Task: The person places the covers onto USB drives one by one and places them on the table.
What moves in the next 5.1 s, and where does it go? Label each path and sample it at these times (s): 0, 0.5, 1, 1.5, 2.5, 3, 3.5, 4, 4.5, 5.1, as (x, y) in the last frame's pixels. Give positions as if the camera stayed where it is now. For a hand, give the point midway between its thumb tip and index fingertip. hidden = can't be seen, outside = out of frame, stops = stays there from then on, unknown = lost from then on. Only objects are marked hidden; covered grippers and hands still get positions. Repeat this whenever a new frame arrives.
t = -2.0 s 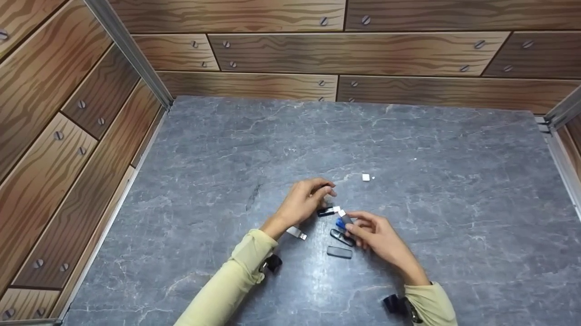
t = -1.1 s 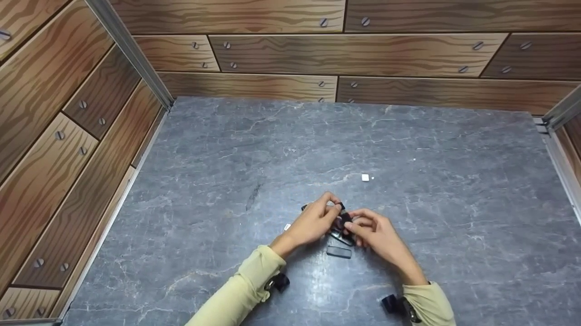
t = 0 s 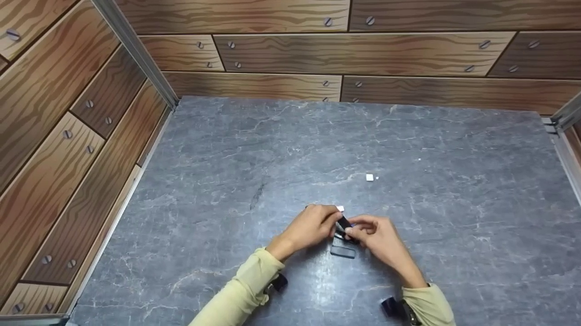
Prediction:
dark gray USB drive: (346, 225) (345, 226) (366, 222) (358, 221) hidden hidden hidden hidden hidden hidden
dark gray USB cap: (340, 218) (340, 220) (360, 219) (353, 218) hidden hidden hidden hidden hidden hidden
black USB drive with silver band: (332, 210) (332, 210) (332, 210) (332, 210) (329, 209) (324, 201) (322, 203) (322, 204) (323, 206) (321, 212)
left hand: (348, 223) (347, 223) (314, 208) (305, 211) (318, 214) (318, 212) (315, 207) (319, 203) (318, 207) (318, 213)
right hand: (352, 229) (352, 230) (378, 224) (369, 224) (337, 212) (337, 212) (333, 209) (334, 208) (335, 212) (332, 217)

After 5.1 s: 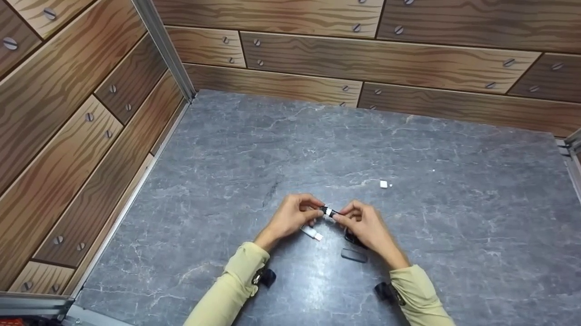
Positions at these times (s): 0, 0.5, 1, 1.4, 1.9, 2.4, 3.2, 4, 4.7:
black USB drive with silver band: (335, 215) (332, 220) (333, 224) (336, 222) (341, 220) (343, 220) (345, 223) (342, 225) (341, 227)
small black USB cap: (323, 209) (321, 214) (324, 218) (326, 218) (330, 217) (332, 216) (336, 221) (335, 222) (333, 225)
left hand: (331, 215) (329, 219) (331, 222) (334, 221) (338, 221) (339, 221) (344, 225) (342, 226) (341, 230)
right hand: (344, 220) (342, 226) (343, 232) (346, 230) (351, 224) (354, 223) (356, 226) (352, 228) (350, 229)

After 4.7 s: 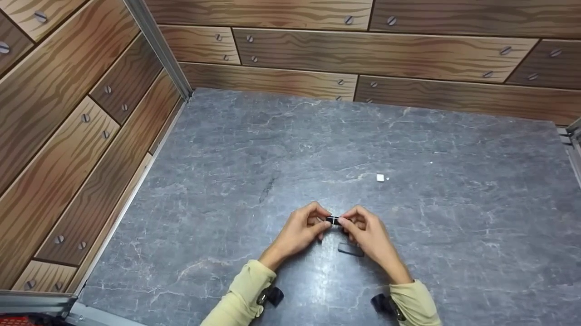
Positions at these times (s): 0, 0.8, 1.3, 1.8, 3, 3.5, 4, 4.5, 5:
dark gray USB cap: hidden hidden hidden hidden (364, 220) (364, 220) (364, 220) (357, 221) (353, 226)
black USB drive with silver band: (338, 221) (337, 224) (337, 222) (340, 211) (369, 206) (375, 212) (372, 217) (367, 218) (363, 219)
small black USB cap: (330, 220) (330, 223) (330, 221) (333, 210) (358, 203) (365, 208) (365, 214) (360, 215) (354, 217)
left hand: (337, 225) (338, 227) (338, 224) (342, 215) (366, 209) (373, 211) (372, 215) (366, 216) (361, 220)
right hand: (347, 223) (347, 226) (347, 223) (352, 215) (379, 212) (385, 218) (384, 226) (379, 224) (378, 224)

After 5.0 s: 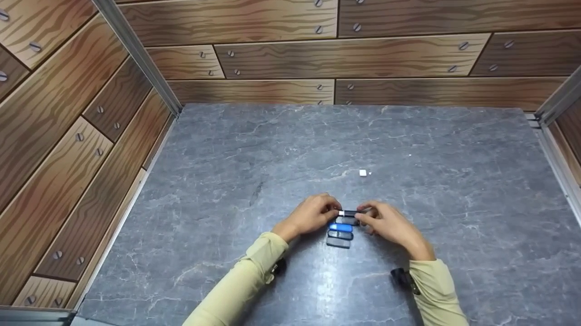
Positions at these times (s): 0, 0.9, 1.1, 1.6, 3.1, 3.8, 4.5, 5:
white USB drive: hidden hidden (302, 231) (307, 253) (303, 255) (296, 250) (301, 221) (315, 221)
small white USB cap: (362, 173) (362, 173) (362, 173) (362, 173) (362, 182) (360, 187) (341, 208) (331, 220)
left hand: (347, 214) (320, 229) (317, 235) (319, 255) (311, 257) (302, 250) (312, 226) (321, 221)
right hand: (363, 217) (364, 212) (365, 209) (373, 177) (368, 187) (366, 191) (349, 213) (339, 224)

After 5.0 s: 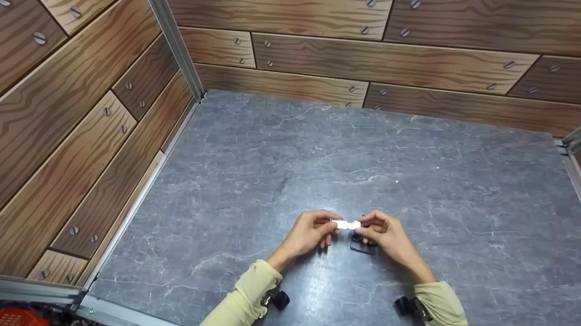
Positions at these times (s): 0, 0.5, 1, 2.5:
white USB drive: (341, 225) (342, 229) (341, 231) (364, 201)
small white USB cap: (357, 225) (354, 230) (353, 232) (375, 202)
left hand: (347, 225) (348, 231) (348, 234) (368, 206)
right hand: (364, 230) (360, 235) (357, 238) (380, 209)

